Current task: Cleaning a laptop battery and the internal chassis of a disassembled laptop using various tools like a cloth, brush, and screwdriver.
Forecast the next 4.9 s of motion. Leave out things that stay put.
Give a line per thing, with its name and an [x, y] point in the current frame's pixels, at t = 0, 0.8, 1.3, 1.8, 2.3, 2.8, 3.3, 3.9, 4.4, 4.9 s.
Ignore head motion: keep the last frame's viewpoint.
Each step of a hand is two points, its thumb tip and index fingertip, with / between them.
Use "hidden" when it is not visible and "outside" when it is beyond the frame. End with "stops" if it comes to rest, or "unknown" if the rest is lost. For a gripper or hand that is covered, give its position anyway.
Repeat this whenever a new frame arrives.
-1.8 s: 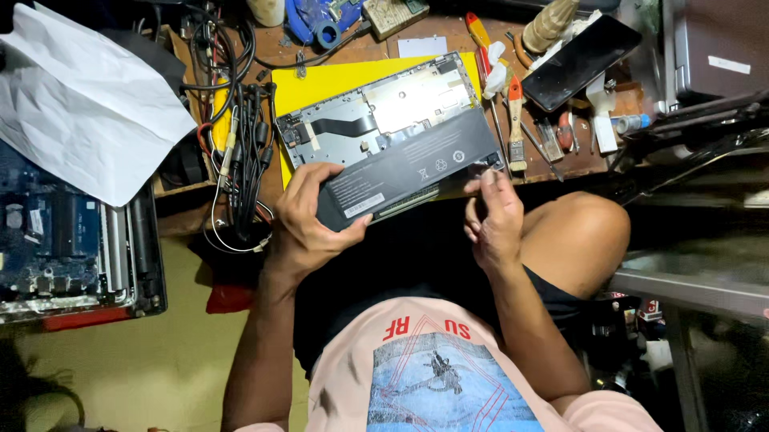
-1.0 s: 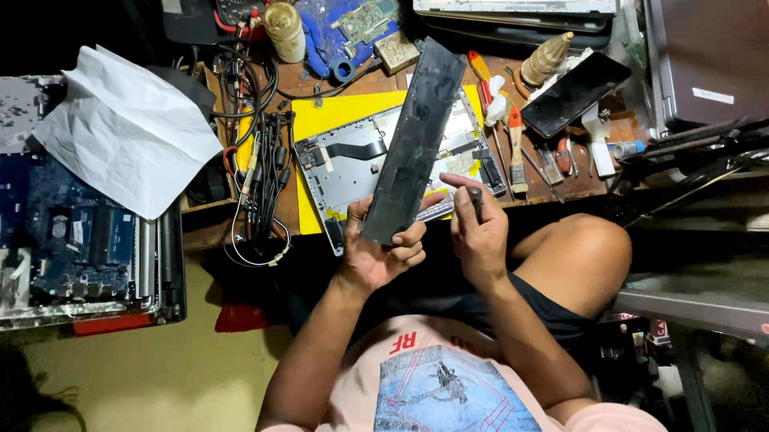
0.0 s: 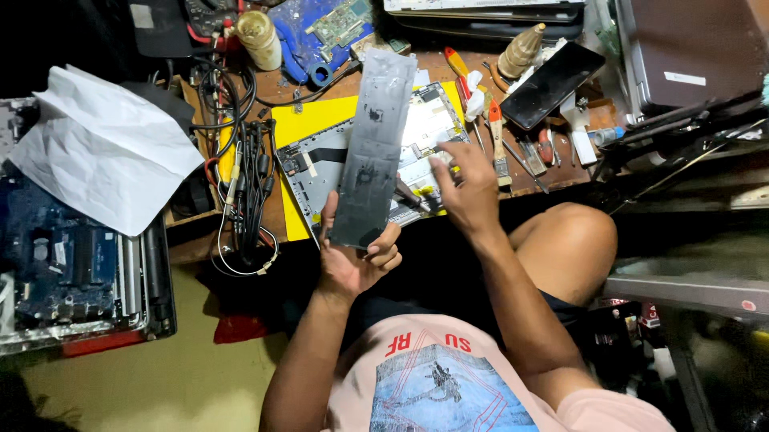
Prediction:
black laptop battery: [374, 150] [398, 148] [406, 171] [404, 186] [407, 192] [407, 198] [404, 184] [412, 183] [413, 170] [416, 168]
small white cleaning wipe: [473, 97] [399, 197] [429, 156] [463, 121] [423, 154] [458, 96] [392, 180] [425, 158] [382, 200] [361, 230]
left hand: [328, 196]/[375, 215] [347, 184]/[399, 206] [350, 202]/[391, 228] [348, 217]/[389, 246] [349, 222]/[385, 254] [357, 227]/[398, 255] [348, 220]/[384, 251] [358, 212]/[403, 236] [361, 212]/[412, 223] [362, 206]/[410, 227]
right hand: [433, 158]/[437, 142] [404, 221]/[400, 205] [431, 174]/[426, 171] [459, 138]/[461, 131] [414, 177]/[415, 171] [451, 104]/[457, 99] [389, 198]/[390, 201] [427, 172]/[427, 178] [387, 210]/[386, 213] [361, 241]/[353, 236]

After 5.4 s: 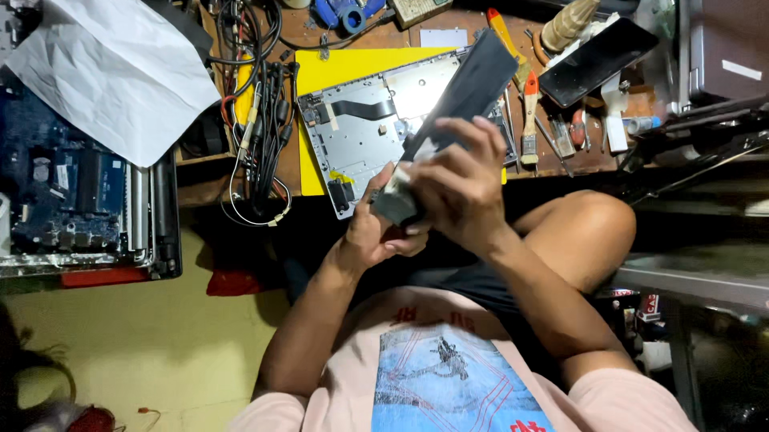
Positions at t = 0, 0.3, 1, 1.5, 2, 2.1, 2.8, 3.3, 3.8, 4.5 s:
black laptop battery: [445, 127] [441, 133] [447, 150] [454, 148] [460, 162] [459, 163] [441, 178] [455, 209] [422, 172] [380, 196]
small white cleaning wipe: [408, 170] [405, 181] [488, 137] [441, 173] [527, 83] [518, 82] [512, 84] [466, 93] [481, 131] [472, 145]
left hand: [385, 171]/[431, 190] [383, 172]/[431, 180] [379, 178]/[419, 223] [370, 182]/[409, 230] [425, 216]/[437, 170] [423, 214]/[435, 170] [396, 217]/[433, 219] [461, 232]/[483, 219] [443, 185]/[453, 185] [410, 201]/[408, 226]
right hand: [413, 174]/[412, 176] [420, 181]/[420, 183] [491, 132]/[496, 135] [438, 184]/[435, 188] [535, 86]/[538, 79] [524, 85]/[528, 75] [515, 81]/[512, 74] [480, 81]/[471, 70] [492, 117]/[487, 114] [486, 125]/[479, 127]

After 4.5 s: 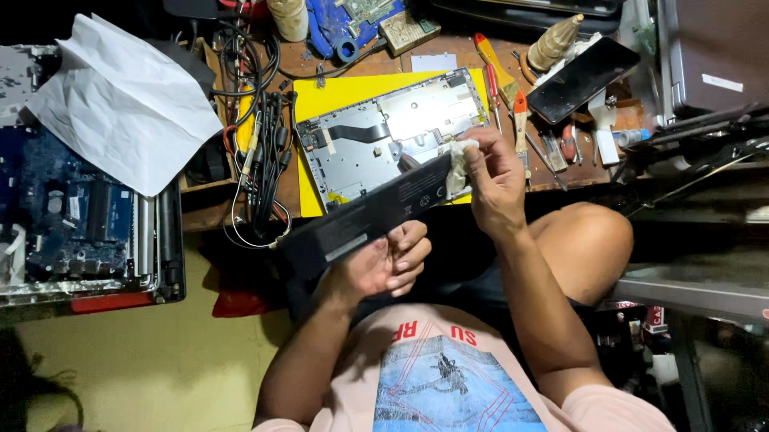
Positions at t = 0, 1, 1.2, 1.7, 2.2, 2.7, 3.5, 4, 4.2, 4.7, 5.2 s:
black laptop battery: [373, 216] [362, 140] [371, 146] [380, 151] [387, 164] [366, 158] [314, 139] [236, 70] [238, 44] [238, 17] [234, 55]
small white cleaning wipe: [459, 164] [458, 202] [476, 187] [456, 211] [437, 227] [468, 185] [497, 114] stops
orange-tipped wooden paintbrush: [520, 130] [520, 130] [520, 130] [520, 130] [520, 130] [520, 130] [526, 92] outside outside outside outside
left hand: [402, 219]/[401, 244] [404, 202]/[411, 202] [398, 208]/[406, 204] [396, 219]/[406, 211] [402, 217]/[419, 203] [380, 216]/[390, 210] [355, 171]/[357, 175] [301, 79]/[310, 95] [292, 67]/[292, 114] [290, 62]/[305, 86] [307, 74]/[309, 71]
right hand: [471, 145]/[465, 146] [483, 180]/[477, 186] [474, 181]/[475, 170] [442, 199]/[437, 206] [428, 201]/[423, 215] [476, 153]/[463, 157] [527, 130]/[543, 128] outside outside outside outside

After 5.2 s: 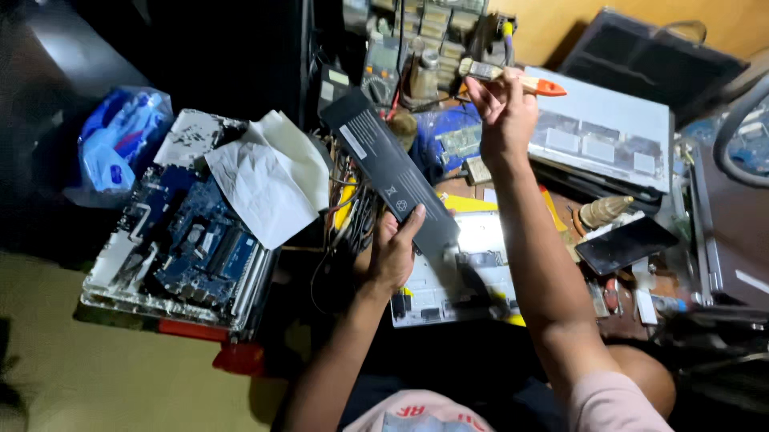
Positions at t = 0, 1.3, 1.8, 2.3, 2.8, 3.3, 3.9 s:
black laptop battery: [388, 174] [453, 259] [459, 263] [454, 264] [461, 272] [416, 365] [492, 402]
orange-tipped wooden paintbrush: [512, 79] [565, 347] [578, 355] [584, 363] [586, 362] [617, 351] [569, 340]
left hand: [439, 201]/[437, 198] [481, 315]/[472, 312] [484, 317]/[475, 313] [475, 322]/[469, 315] [493, 326]/[487, 317] [485, 335]/[484, 324] [497, 353]/[506, 354]
right hand: [504, 69]/[509, 80] [519, 322]/[528, 314] [529, 329]/[538, 320] [535, 333]/[544, 327] [538, 336]/[542, 327] [568, 331]/[574, 321] [527, 321]/[528, 316]

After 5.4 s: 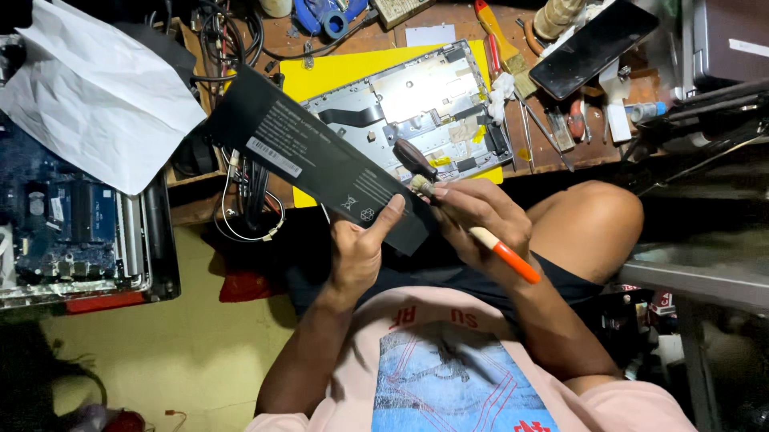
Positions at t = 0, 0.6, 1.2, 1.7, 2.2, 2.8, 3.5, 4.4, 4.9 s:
black laptop battery: [318, 161] [322, 161] [329, 169] [333, 174] [338, 179] [336, 179] [352, 181] [338, 175] [302, 187]
small white cleaning wipe: [501, 96] [501, 96] [501, 96] [501, 96] [501, 96] [501, 96] [501, 96] [418, 179] [391, 178]
orange-tipped wooden paintbrush: [479, 234] [478, 228] [478, 222] [497, 219] [506, 214] [473, 227] [526, 114] [523, 126] [523, 126]
left hand: [401, 204]/[378, 182] [396, 211]/[382, 193] [400, 212]/[385, 200] [396, 212]/[385, 189] [400, 214]/[393, 191] [396, 228]/[382, 209] [402, 210]/[408, 184] [406, 204]/[407, 184] [398, 205]/[375, 175]
right hand: [432, 206]/[432, 192] [435, 208]/[432, 192] [435, 210]/[433, 194] [447, 207]/[444, 189] [455, 204]/[455, 190] [433, 214]/[430, 202] [518, 136]/[540, 145] [435, 191]/[422, 154] [410, 188]/[399, 170]

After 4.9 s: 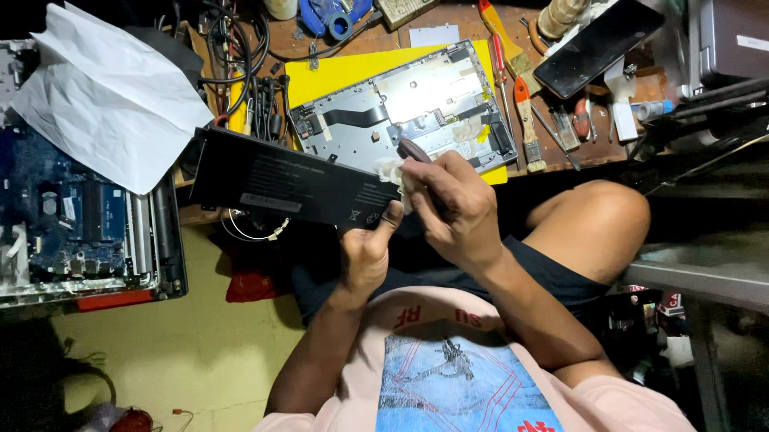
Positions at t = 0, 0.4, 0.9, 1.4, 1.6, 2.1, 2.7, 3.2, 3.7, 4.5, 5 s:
black laptop battery: [306, 186] [290, 168] [308, 163] [326, 178] [323, 168] [324, 165] [328, 170] [340, 172] [383, 139] outside outside
dark-handled screwdriver: [413, 152] [413, 152] [413, 152] [413, 152] [413, 152] [413, 152] [413, 152] [413, 152] [413, 152] [413, 152] [428, 165]
small white cleaning wipe: [394, 176] [401, 207] [417, 192] [421, 188] [404, 186] [400, 204] [403, 205] [515, 89] [530, 71] stops
left hand: [401, 204]/[379, 174] [379, 194]/[364, 160] [379, 195]/[348, 158] [390, 197]/[365, 167] [390, 202]/[362, 175] [393, 199]/[385, 177] [392, 203]/[367, 184] [386, 176]/[387, 174] [398, 143]/[416, 197] [414, 130]/[420, 126] [435, 176]/[433, 153]
right hand: [413, 186]/[402, 168] [412, 214]/[408, 211] [418, 206]/[423, 208] [432, 202]/[434, 205] [411, 200]/[413, 203] [403, 208]/[404, 203] [403, 207]/[409, 204] [516, 97]/[528, 75] [436, 190]/[426, 163] outside outside

